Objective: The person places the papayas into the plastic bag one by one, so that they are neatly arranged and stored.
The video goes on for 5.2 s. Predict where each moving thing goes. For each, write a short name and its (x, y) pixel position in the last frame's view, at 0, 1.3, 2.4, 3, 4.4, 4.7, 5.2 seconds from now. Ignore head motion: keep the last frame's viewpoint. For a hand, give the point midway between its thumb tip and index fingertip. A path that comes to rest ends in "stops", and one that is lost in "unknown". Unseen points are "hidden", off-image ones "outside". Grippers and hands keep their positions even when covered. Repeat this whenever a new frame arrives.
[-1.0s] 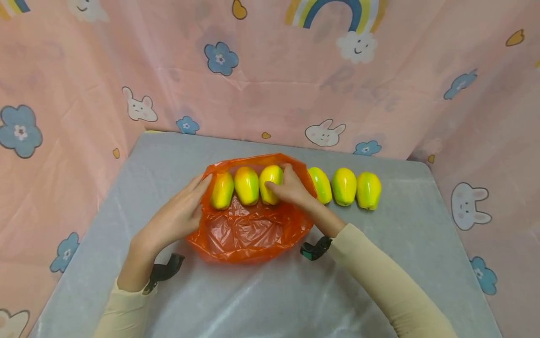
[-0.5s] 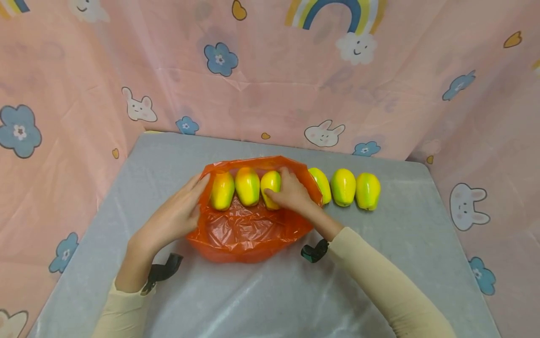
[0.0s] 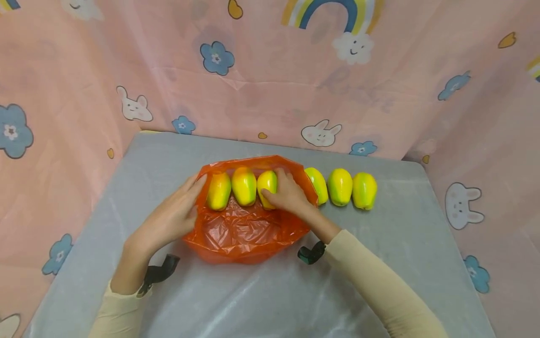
yellow-green papaya: (364, 191) (364, 191) (365, 190) (364, 189) (372, 186) (371, 182) (368, 179)
right hand: (276, 181) (305, 175) (371, 177) (373, 182) (382, 179) (382, 176) (380, 174)

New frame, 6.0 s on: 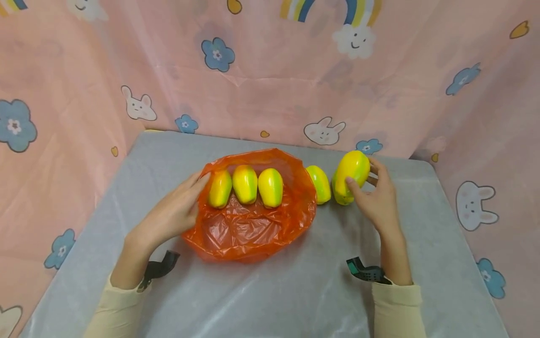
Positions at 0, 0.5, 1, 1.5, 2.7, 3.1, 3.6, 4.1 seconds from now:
yellow-green papaya: (351, 174) (339, 173) (302, 176) (266, 182) (219, 224) (217, 229) stops
right hand: (364, 168) (352, 168) (314, 171) (277, 175) (229, 215) (225, 222) stops

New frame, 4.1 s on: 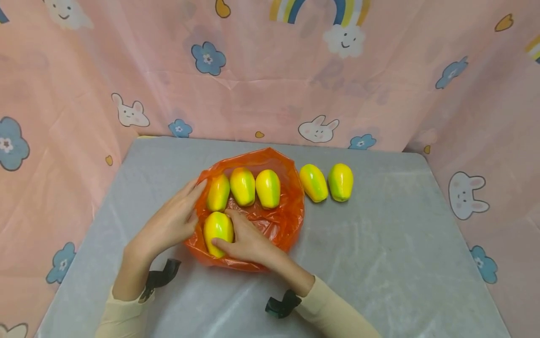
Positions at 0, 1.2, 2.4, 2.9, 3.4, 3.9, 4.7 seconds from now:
right hand: (227, 224) (262, 201) (330, 173) (352, 172) (350, 177) stops

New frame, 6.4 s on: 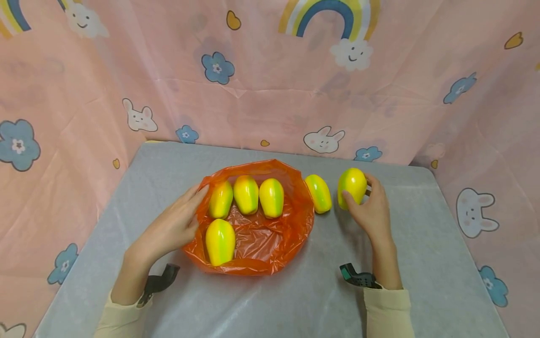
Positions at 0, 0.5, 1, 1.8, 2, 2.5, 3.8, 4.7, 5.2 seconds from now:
yellow-green papaya: (352, 188) (351, 186) (349, 184) (341, 184) (339, 185) (318, 191) (255, 217) (248, 236) (248, 236)
right hand: (361, 184) (361, 181) (359, 178) (352, 179) (350, 180) (328, 184) (266, 212) (254, 230) (255, 231)

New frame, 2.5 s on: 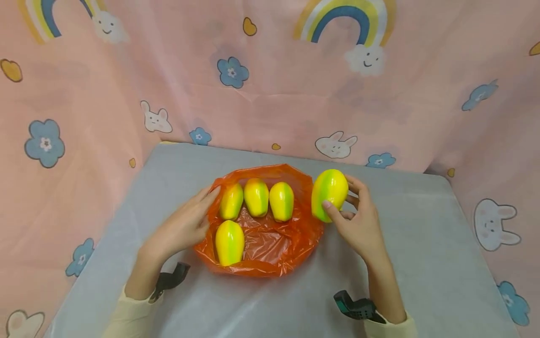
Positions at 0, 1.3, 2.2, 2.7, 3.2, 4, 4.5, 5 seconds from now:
yellow-green papaya: (329, 195) (265, 219) (257, 238) stops
right hand: (339, 189) (276, 214) (263, 232) (264, 233) (263, 231) (270, 224) (283, 215) (307, 200)

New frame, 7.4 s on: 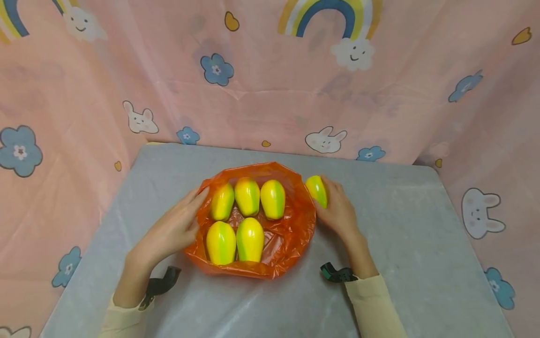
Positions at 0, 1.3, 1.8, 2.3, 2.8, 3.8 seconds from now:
yellow-green papaya: (317, 192) (325, 189) (338, 178) (328, 179) (301, 191) (275, 223)
right hand: (324, 187) (334, 184) (349, 176) (336, 175) (310, 188) (284, 215)

